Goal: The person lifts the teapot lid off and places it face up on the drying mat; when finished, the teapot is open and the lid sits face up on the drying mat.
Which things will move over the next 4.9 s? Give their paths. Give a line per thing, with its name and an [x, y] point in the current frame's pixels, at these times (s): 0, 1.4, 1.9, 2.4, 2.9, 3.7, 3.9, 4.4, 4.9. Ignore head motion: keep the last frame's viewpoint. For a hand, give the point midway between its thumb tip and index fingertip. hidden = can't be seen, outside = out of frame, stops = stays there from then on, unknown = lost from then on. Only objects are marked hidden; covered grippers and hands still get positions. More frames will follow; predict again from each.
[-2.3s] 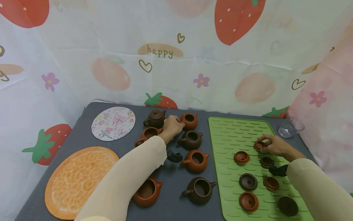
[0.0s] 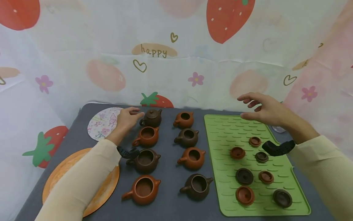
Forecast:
dark brown clay teapot lid: [152, 114] [152, 114] [152, 114] [153, 113] [151, 113] [150, 111] [150, 110] [151, 108] [155, 106]
left hand: [143, 111] [146, 120] stops
right hand: [232, 108] [175, 108] [159, 108] [154, 113] [150, 111] [151, 109] [152, 109] [153, 104] [155, 101]

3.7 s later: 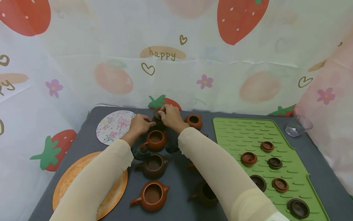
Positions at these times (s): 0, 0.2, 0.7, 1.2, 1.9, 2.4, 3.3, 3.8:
dark brown clay teapot lid: [158, 114] [158, 113] [159, 111] [164, 109] [175, 104] [196, 106] [235, 115] [241, 127]
right hand: [159, 112] [160, 112] [161, 107] [163, 104] [175, 104] [192, 106] [228, 116] [233, 126]

